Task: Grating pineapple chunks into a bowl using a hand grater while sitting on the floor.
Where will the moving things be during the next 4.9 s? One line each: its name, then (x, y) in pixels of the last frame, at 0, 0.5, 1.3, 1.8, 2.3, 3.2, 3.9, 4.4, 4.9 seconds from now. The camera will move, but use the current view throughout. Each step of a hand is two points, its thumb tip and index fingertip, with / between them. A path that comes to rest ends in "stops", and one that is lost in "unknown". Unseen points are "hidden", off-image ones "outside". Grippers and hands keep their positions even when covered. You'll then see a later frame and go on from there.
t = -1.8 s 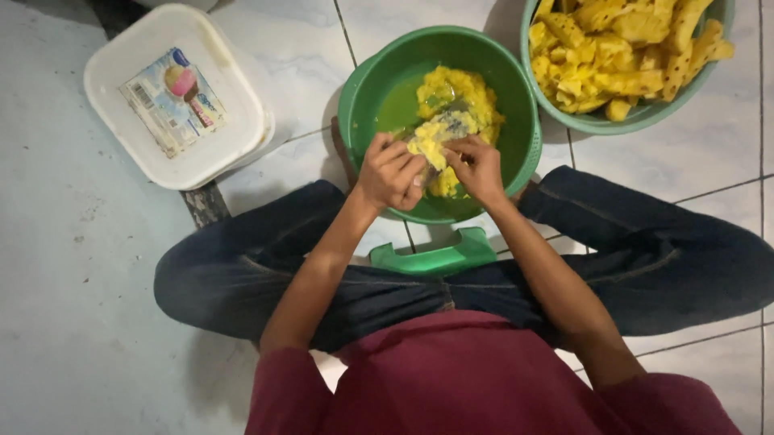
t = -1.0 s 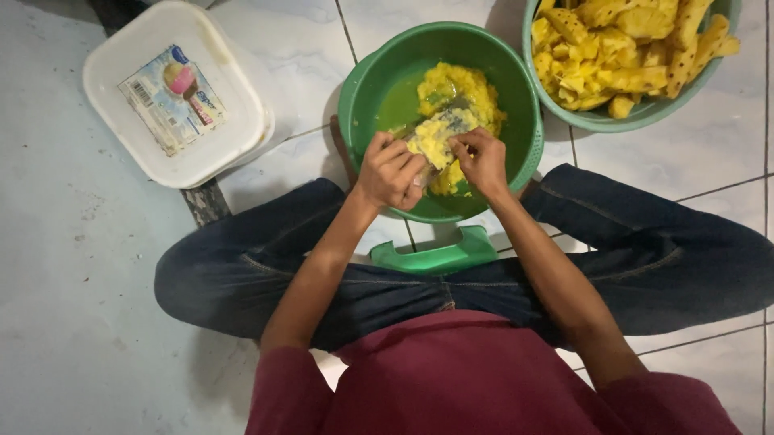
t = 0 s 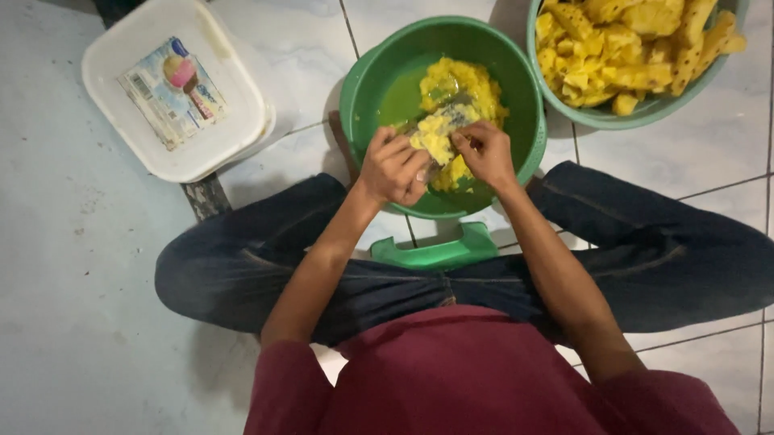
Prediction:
right hand: (455, 136)/(455, 136) (450, 136)/(450, 136) (447, 132)/(445, 141) (442, 131)/(444, 121) (447, 134)/(444, 131) (457, 142)/(456, 135) (455, 145)/(455, 139) (457, 144)/(450, 139) (455, 147)/(457, 141)

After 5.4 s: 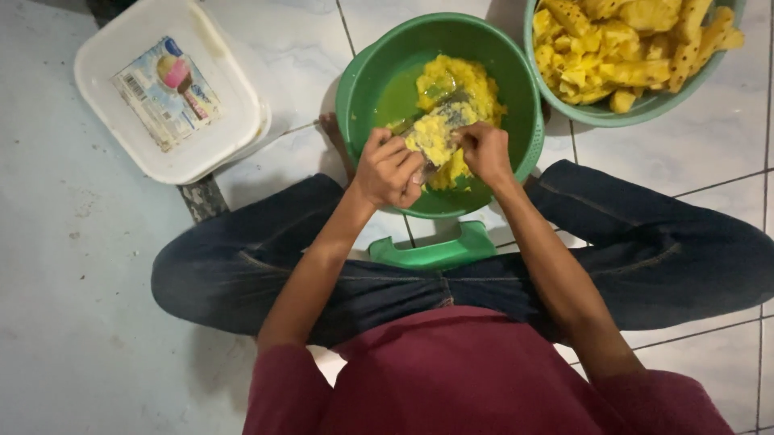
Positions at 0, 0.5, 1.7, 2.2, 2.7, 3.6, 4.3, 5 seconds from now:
broad pineapple chunk: (649, 13) (649, 13) (649, 13) (649, 13) (649, 13) (649, 13) (649, 8) (423, 150)
left hand: (419, 172)/(414, 166) (419, 172)/(414, 167) (419, 172)/(414, 166) (420, 174)/(415, 167) (418, 174)/(414, 166) (414, 172)/(409, 166) (403, 180)/(409, 167) (417, 182)/(423, 155)
right hand: (463, 134)/(457, 136) (453, 147)/(449, 141) (453, 139)/(448, 135) (452, 127)/(446, 124) (448, 133)/(445, 133) (466, 153)/(465, 143) (650, 24)/outside (445, 137)/(449, 130)

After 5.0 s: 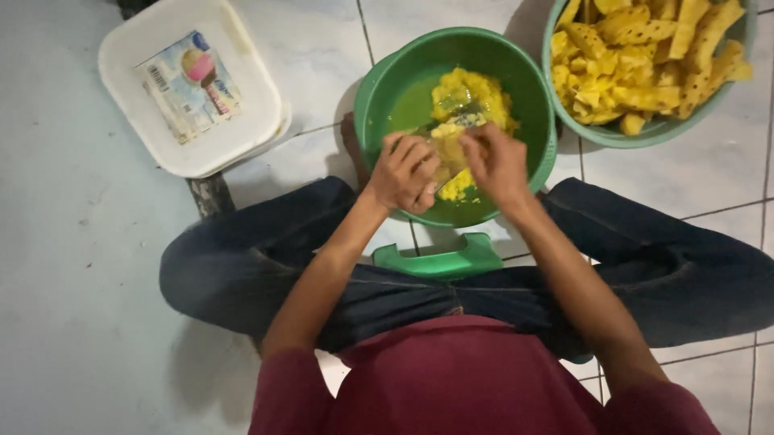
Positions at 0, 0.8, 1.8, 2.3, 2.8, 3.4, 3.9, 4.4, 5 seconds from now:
broad pineapple chunk: (455, 150) (455, 174) (467, 155) (480, 125) (471, 144) (471, 146) (464, 147) (457, 148) (456, 135)
left hand: (434, 185)/(441, 159) (439, 192)/(430, 172) (447, 191)/(431, 186) stops
right hand: (461, 143)/(465, 136) (443, 177)/(449, 171) (458, 146)/(458, 150) (470, 136)/(475, 132) (466, 145)/(465, 141) (471, 149)/(473, 136) (469, 166)/(462, 136) (461, 156)/(461, 144) (460, 146)/(464, 146)

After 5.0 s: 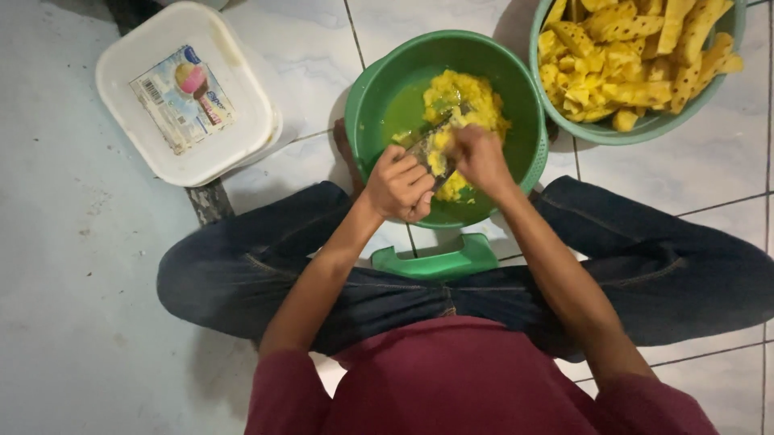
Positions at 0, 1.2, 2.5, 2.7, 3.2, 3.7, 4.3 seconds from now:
broad pineapple chunk: (445, 140) (466, 133) (433, 149) (469, 124) (433, 154) (463, 131) (434, 152)
left hand: (432, 193)/(421, 188) (431, 193)/(422, 186) (430, 193)/(419, 179) (432, 193)/(422, 182) (429, 191)/(420, 178) (429, 192)/(419, 178) (430, 192)/(427, 161)
right hand: (455, 150)/(458, 151) (469, 142)/(469, 132) (441, 155)/(436, 144) (472, 134)/(472, 128) (446, 154)/(442, 149) (463, 139)/(465, 134) (445, 151)/(436, 145)

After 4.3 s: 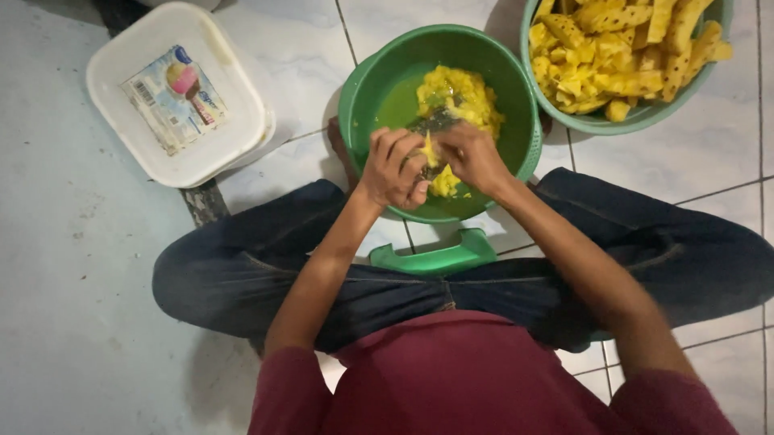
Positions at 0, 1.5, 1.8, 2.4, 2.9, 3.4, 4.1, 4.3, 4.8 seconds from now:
broad pineapple chunk: (432, 147) (472, 153) (491, 149) (448, 141) (451, 141) (446, 144) (432, 151) (448, 126) (442, 125)
left hand: (428, 186)/(425, 155) (432, 179)/(421, 168) (430, 180)/(420, 168) (432, 181)/(422, 171) (433, 180)/(422, 170) (434, 185)/(425, 172) stops
right hand: (442, 146)/(433, 140) (480, 157)/(480, 159) (498, 161)/(502, 156) (454, 144)/(460, 141) (459, 137)/(467, 138) (458, 151)/(457, 145) (445, 159)/(443, 158) (458, 143)/(459, 138) (447, 134)/(452, 136)

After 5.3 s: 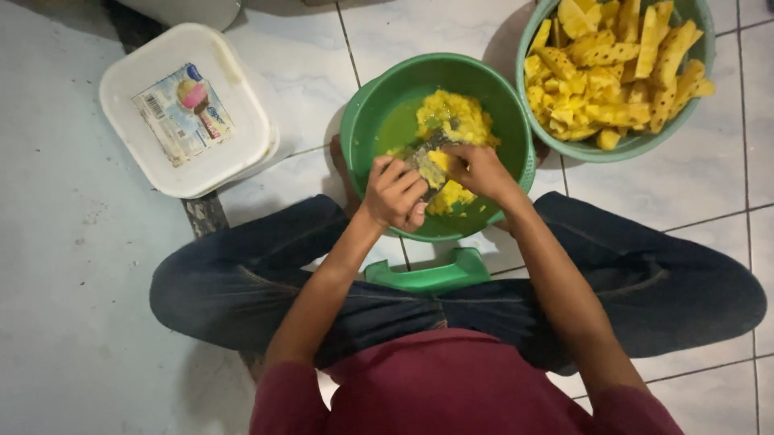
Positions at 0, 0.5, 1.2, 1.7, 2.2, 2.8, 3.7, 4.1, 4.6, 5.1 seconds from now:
right hand: (456, 169)/(445, 151) (454, 161)/(442, 147) (431, 146)/(439, 144) (447, 152)/(444, 130) (448, 160)/(442, 147) (450, 150)/(449, 152) (453, 150)/(451, 146) (449, 162)/(445, 153) (460, 150)/(461, 147) (541, 147)/(536, 147)

